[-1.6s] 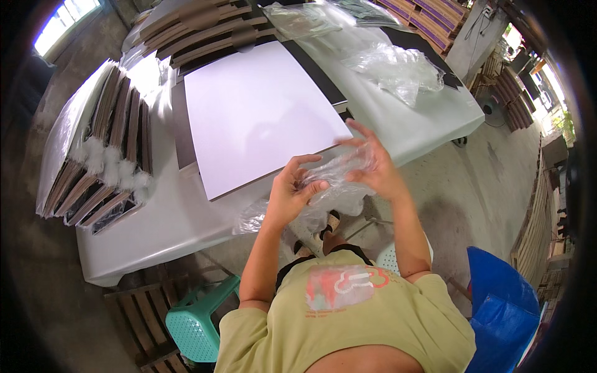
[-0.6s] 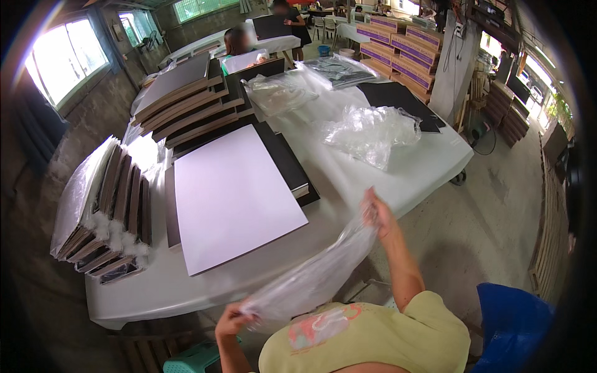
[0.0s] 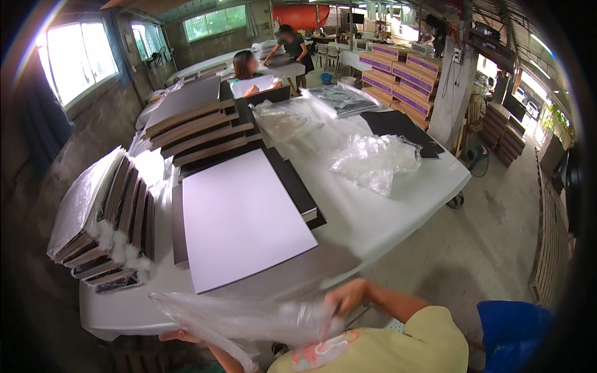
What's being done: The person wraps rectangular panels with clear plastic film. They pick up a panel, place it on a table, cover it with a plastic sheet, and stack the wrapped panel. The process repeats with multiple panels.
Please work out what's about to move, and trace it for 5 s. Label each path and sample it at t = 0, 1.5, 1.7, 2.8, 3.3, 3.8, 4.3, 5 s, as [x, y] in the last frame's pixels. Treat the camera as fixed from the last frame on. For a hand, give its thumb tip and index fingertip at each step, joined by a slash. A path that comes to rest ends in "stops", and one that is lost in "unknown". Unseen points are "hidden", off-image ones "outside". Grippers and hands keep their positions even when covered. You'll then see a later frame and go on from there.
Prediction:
white and black panel: [244, 219] [244, 219] [244, 219] [253, 253] [255, 245] [252, 250] [215, 136] [234, 188]
clear plastic bag: [252, 319] [273, 329] [268, 296] [278, 315] [276, 302] [266, 289] [207, 97] [218, 144]
left hand: [206, 321]/[214, 311] [205, 356]/[207, 337] [200, 316]/[187, 299] [212, 331]/[210, 323] [209, 318]/[206, 311] [180, 300]/[182, 293] [110, 153]/[111, 149] [141, 212]/[133, 204]
right hand: [336, 306]/[329, 308] [348, 305]/[336, 283] [328, 274]/[322, 254] [337, 272]/[343, 264] [341, 273]/[343, 265] [337, 248]/[333, 239] [295, 87]/[293, 83] [304, 164]/[314, 156]

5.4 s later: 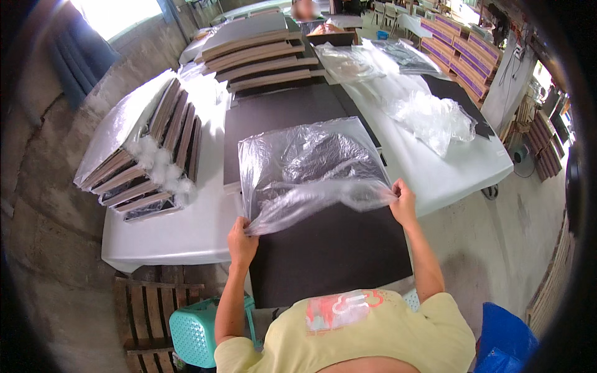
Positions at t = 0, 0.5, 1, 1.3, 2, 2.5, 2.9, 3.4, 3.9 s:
white and black panel: [322, 213] [308, 212] [306, 200] [307, 199] [132, 106] [118, 132] [119, 137] [124, 125] [124, 125]
clear plastic bag: [312, 170] [307, 208] [305, 198] [305, 196] [130, 103] [117, 130] [119, 136] [124, 125] [124, 125]
left hand: [261, 229]/[246, 218] [237, 289]/[236, 282] [234, 306]/[241, 297] [259, 279]/[259, 279] [59, 160]/[57, 165] [79, 176]/[77, 179] [85, 179]/[86, 178] [69, 183]/[64, 184] [218, 126]/[199, 122]
right hand: [381, 195]/[391, 183] [413, 254]/[413, 249] [422, 243]/[421, 234] [398, 247]/[397, 231] [199, 118]/[197, 105] [133, 137]/[139, 120] [132, 146]/[130, 132] [359, 161]/[361, 156] [403, 128]/[410, 109]

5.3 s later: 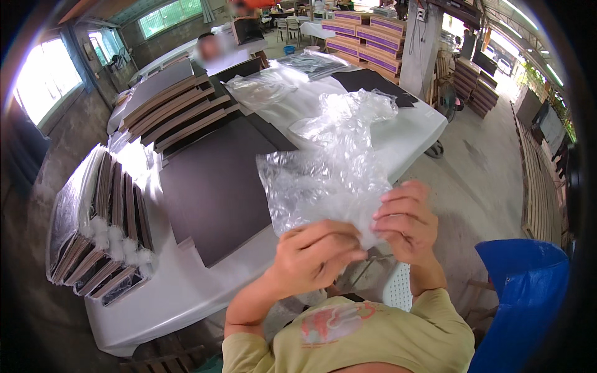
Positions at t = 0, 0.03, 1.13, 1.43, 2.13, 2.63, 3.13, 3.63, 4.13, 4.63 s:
white and black panel: [224, 186] [224, 186] [224, 186] [224, 186] [224, 186] [238, 176] [251, 206] [253, 200] [254, 202] [252, 198]
clear plastic bag: [326, 191] [325, 194] [313, 245] [247, 298] [284, 263] [270, 232] [292, 264] [287, 254] [285, 250] [263, 212]
left hand: [358, 242]/[354, 236] [359, 251]/[354, 245] [201, 282]/[207, 275] [177, 291]/[183, 284] [220, 297]/[210, 287] [209, 257]/[201, 252] [226, 300]/[222, 291] [224, 286]/[216, 282] [212, 273]/[208, 272] [149, 251]/[151, 244]
right hand: [376, 236]/[381, 228] [381, 243]/[384, 235] [386, 209]/[360, 205] [346, 269]/[325, 272] [342, 232]/[333, 215] [318, 191]/[318, 177] [340, 213]/[346, 213] [346, 217]/[349, 209] [342, 202]/[341, 196] [350, 141]/[336, 135]

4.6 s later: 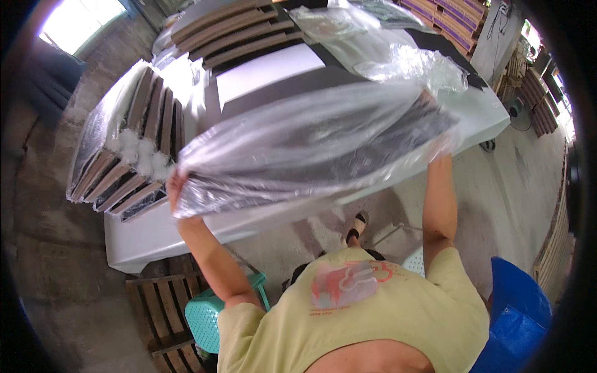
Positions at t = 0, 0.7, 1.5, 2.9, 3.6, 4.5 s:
white and black panel: [306, 131] [266, 21] [315, 181] [127, 125] [108, 131] [100, 132]
clear plastic bag: [312, 149] [266, 13] [312, 151] [131, 115] [111, 127] [100, 132]
left hand: [180, 169]/[184, 163] [209, 100]/[211, 102] [248, 230]/[238, 214] [66, 216]/[69, 212] [71, 201]/[73, 204] [97, 232]/[95, 227]
right hand: [427, 100]/[413, 89] [368, 51]/[372, 51] [409, 163]/[413, 159] [207, 94]/[210, 94] [116, 133]/[113, 137] [410, 131]/[408, 126]

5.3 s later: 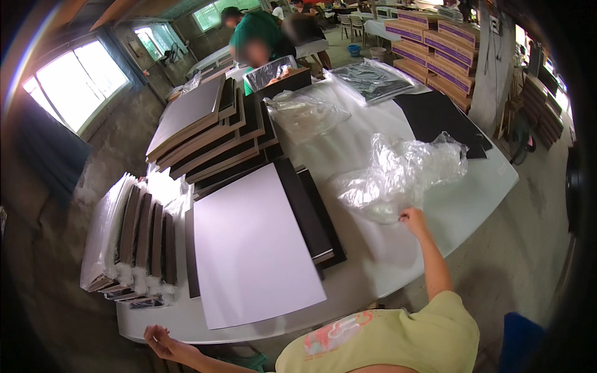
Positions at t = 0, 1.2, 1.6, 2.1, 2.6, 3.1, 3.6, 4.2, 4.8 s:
clear plastic bag: [392, 186] [391, 135] [440, 68] [446, 153] outside outside outside outside [229, 366]
crumpled pile of clear plastic bags: [406, 173] [388, 181] [383, 179] [379, 196] stops
left hand: [157, 331]/[155, 327] [353, 195]/[357, 175] [350, 224]/[350, 206] [443, 234]/[435, 182] [230, 368]/[233, 362] outside/[203, 367] outside/[196, 365] [203, 363]/[195, 352] [248, 358]/[245, 354]
right hand: [399, 220]/[401, 214] [392, 68]/[393, 77] [474, 17]/[470, 19] [440, 210]/[444, 202] [253, 370]/[240, 359] [207, 369]/[199, 343] [205, 359]/[200, 336] [211, 345]/[218, 344] [237, 342]/[247, 349]

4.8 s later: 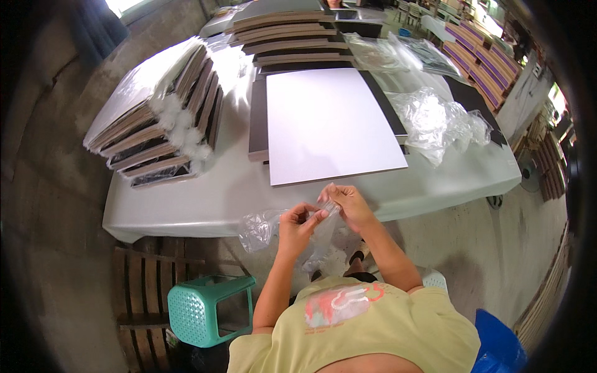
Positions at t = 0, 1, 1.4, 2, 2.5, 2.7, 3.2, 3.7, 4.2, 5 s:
white and black panel: [331, 123] [331, 123] [331, 123] [331, 123] [331, 123] [331, 123] [331, 125] [337, 143] [337, 150] [341, 149]
clear plastic bag: [294, 233] [378, 210] [388, 225] [399, 201] [345, 207] [349, 207] [336, 182] [343, 210] [342, 218] [352, 203]
left hand: [328, 217]/[320, 215] [272, 219]/[280, 205] [286, 233]/[288, 222] [286, 213]/[284, 199] [279, 215]/[276, 199] [259, 213]/[254, 194] [267, 190]/[264, 175] [269, 216]/[267, 204] [274, 219]/[273, 209] [275, 215]/[272, 208]
right hand: [328, 188]/[329, 204] [448, 213]/[436, 190] [484, 182]/[464, 166] [450, 186]/[437, 171] [423, 210]/[418, 181] [414, 212]/[411, 177] [402, 172]/[404, 156] [414, 185]/[419, 179] [416, 219]/[417, 210] [422, 189]/[421, 183]

